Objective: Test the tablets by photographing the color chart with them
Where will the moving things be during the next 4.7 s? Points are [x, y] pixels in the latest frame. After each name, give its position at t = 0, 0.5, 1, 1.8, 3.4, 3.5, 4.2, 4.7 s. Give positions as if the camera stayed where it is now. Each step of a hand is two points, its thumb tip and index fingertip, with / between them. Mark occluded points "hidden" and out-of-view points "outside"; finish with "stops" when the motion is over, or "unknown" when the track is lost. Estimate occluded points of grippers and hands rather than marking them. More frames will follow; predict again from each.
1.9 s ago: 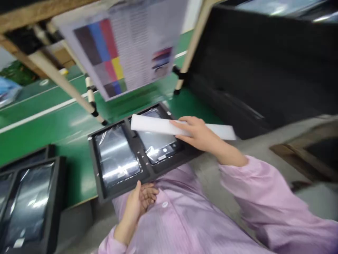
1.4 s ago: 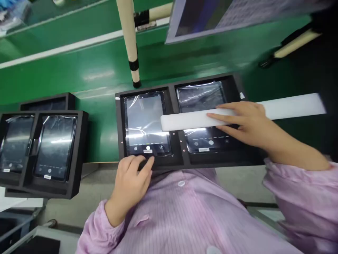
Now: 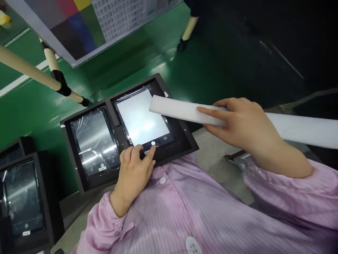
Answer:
white foam strip: [248, 121] [239, 122] [205, 99] stops
black tablet in film: [95, 143] [95, 143] [95, 143] [95, 143] [39, 157] [44, 128] [94, 68] [100, 64]
left hand: [148, 158]/[153, 146] [139, 172]/[139, 168] [127, 172]/[125, 164] [92, 180]/[75, 173] [47, 195]/[36, 160] [52, 185]/[35, 154] [140, 139]/[51, 137] [144, 134]/[59, 137]
right hand: [205, 120]/[199, 108] [204, 121]/[198, 110] [184, 95]/[191, 80] [165, 128]/[173, 96] [159, 212]/[133, 112] unknown

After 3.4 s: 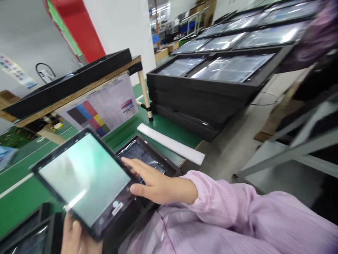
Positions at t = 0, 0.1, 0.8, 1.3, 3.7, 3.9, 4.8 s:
black tablet in film: [84, 182] [94, 165] [109, 145] [111, 144] hidden [94, 204] [94, 204]
black tablet in film: [142, 157] [142, 157] [142, 157] [142, 157] [139, 169] [125, 159] [116, 145]
left hand: [77, 217]/[73, 195] [84, 201]/[79, 185] [131, 175]/[88, 175] [135, 173]/[91, 175] unknown
right hand: [130, 190]/[122, 157] [132, 165]/[123, 146] [138, 144]/[130, 147] [140, 144]/[134, 147] [143, 170]/[145, 147] [143, 172]/[140, 136] [143, 136]/[130, 145]

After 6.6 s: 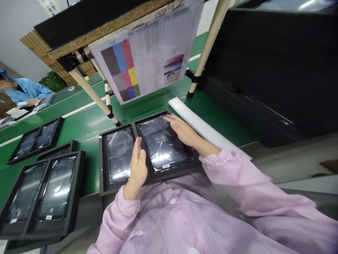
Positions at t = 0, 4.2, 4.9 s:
black foam tray: [37, 139] [138, 155] [147, 146]
black tablet in film: [26, 144] [108, 153] [119, 156]
black tablet in film: [46, 134] [165, 149] [158, 141]
left hand: [141, 149]/[138, 138] [71, 179]/[82, 176] [100, 181]/[99, 178]
right hand: [169, 122]/[163, 119] [195, 145]/[183, 132] [176, 127]/[171, 123]

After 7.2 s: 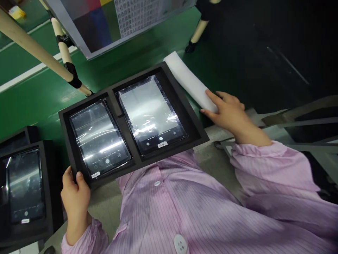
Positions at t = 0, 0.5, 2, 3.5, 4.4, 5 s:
white foam strip: [203, 95] hidden [256, 105] hidden [237, 101] [237, 101]
black foam tray: [129, 126] [126, 123] [138, 197] stops
black tablet in film: [99, 138] [99, 138] [99, 138] [99, 138] [93, 142] [88, 104]
left hand: [79, 173]/[69, 167] [79, 172]/[72, 164] [156, 151]/[159, 140] [118, 169]/[117, 157] [62, 166]/[66, 155] [74, 172]/[53, 150]

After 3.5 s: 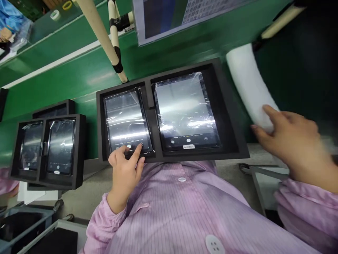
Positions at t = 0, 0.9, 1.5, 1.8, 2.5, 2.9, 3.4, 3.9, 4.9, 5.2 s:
black tablet in film: [127, 122] [125, 126] [166, 85] [212, 42] [229, 47] hidden hidden [115, 136] [144, 173] [144, 173]
black tablet in film: [186, 113] [186, 113] [186, 113] [186, 113] [186, 113] [186, 113] [186, 113] [186, 113] [201, 115] [281, 29]
left hand: [140, 156]/[140, 146] [98, 138]/[100, 131] [119, 145]/[106, 122] [157, 140]/[128, 107] [201, 133]/[136, 103] [139, 127]/[128, 99] [121, 141]/[109, 114] [93, 135]/[88, 125] [139, 145]/[138, 130] [218, 157]/[157, 105]

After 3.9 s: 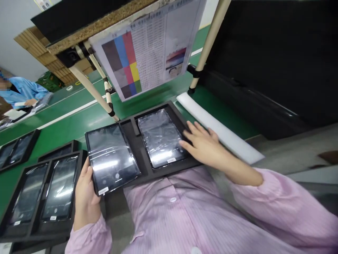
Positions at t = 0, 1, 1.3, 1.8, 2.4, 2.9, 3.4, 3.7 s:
black tablet in film: [112, 159] [125, 163] stops
black tablet in film: [161, 137] [167, 135] [166, 101] [155, 103] [152, 103] [149, 104] [158, 126] [161, 130]
left hand: [95, 163]/[90, 156] [129, 162]/[128, 152] [168, 154]/[132, 132] [170, 148]/[128, 137] [174, 149]/[127, 140] [172, 152]/[127, 143] [128, 148]/[117, 132] [135, 151]/[122, 137]
right hand: [181, 139]/[183, 134] [174, 136]/[178, 112] [225, 115]/[190, 98] [213, 102]/[174, 113] [207, 105]/[176, 115] [207, 105]/[174, 114] [227, 112]/[187, 85] [202, 107]/[188, 77]

